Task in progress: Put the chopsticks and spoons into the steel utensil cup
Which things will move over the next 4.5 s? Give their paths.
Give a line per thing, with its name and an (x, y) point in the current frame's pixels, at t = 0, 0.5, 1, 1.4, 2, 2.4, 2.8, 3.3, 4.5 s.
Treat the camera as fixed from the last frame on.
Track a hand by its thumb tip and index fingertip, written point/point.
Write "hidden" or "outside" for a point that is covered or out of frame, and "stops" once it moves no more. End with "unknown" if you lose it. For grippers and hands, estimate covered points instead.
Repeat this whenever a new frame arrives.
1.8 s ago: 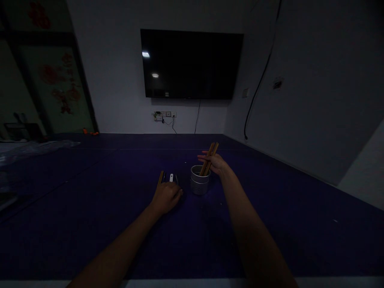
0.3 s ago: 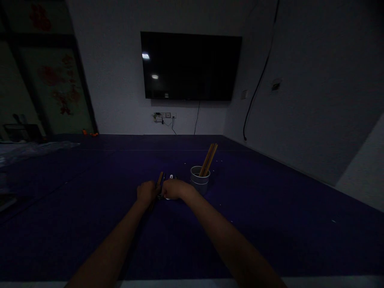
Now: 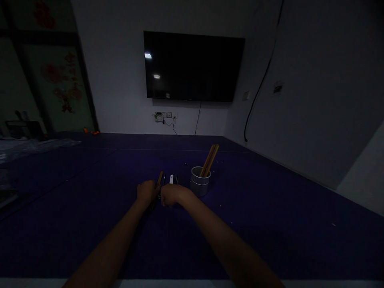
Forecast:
small bunch of wooden chopsticks: (158, 186) (158, 185) (158, 184) (156, 183) (156, 182) (155, 182) (154, 182) (161, 174) (214, 153)
left hand: (158, 186)/(154, 189) (158, 183)/(154, 190) (157, 185)/(155, 184) (156, 187)/(158, 187) (156, 188)/(157, 186) (155, 187)/(157, 186) (154, 186)/(155, 184) (163, 174)/(164, 171) (178, 190)/(181, 188)
right hand: (167, 206)/(164, 205) (160, 225)/(163, 209) (156, 220)/(162, 207) (154, 216)/(160, 205) (154, 215)/(160, 205) (153, 213)/(160, 204) (154, 211)/(162, 206) (161, 161)/(167, 175) (212, 147)/(211, 154)

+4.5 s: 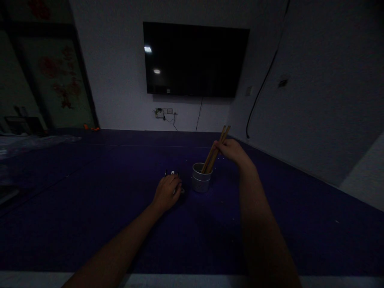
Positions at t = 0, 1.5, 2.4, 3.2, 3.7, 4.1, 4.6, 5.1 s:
small bunch of wooden chopsticks: (217, 149) (215, 156) (214, 157) stops
right hand: (214, 142)/(213, 150) (210, 155)/(213, 162) (212, 156)/(213, 161) (203, 157)/(204, 153) (204, 156)/(200, 152) (204, 154)/(200, 150) stops

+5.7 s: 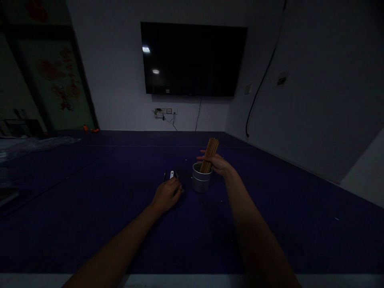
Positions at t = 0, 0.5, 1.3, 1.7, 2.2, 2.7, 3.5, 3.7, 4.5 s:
metal spoon: hidden (178, 183) (178, 183) (178, 183) (177, 183) (173, 170) (181, 177) (196, 168) (215, 163)
left hand: (180, 188)/(181, 191) (165, 177)/(165, 178) (167, 181)/(165, 185) (168, 182)/(166, 185) (168, 181)/(168, 185) (175, 177)/(175, 186) (173, 179)/(176, 176) (173, 178)/(173, 167) (173, 179)/(175, 175)
right hand: (201, 158)/(200, 152) (224, 139)/(230, 139) (173, 193)/(175, 195) (179, 195)/(180, 195) (182, 193)/(183, 197) (178, 189)/(175, 187) (189, 179)/(185, 174) (210, 170)/(203, 169) (215, 162)/(213, 170)

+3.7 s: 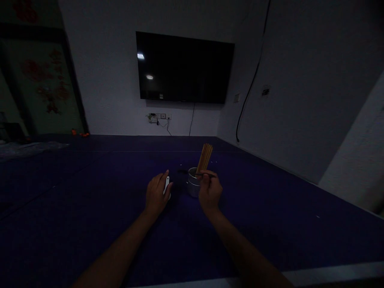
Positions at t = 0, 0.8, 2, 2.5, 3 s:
metal spoon: (193, 174) (210, 168) stops
left hand: (170, 184)/(170, 172) (170, 185)/(172, 180) (163, 184)/(164, 183) (159, 185)/(160, 183) (159, 190)/(159, 187)
right hand: (206, 175)/(199, 174) (210, 167)/(208, 175) (209, 170)/(211, 166) (182, 187)/(178, 184) (172, 201)/(169, 201)

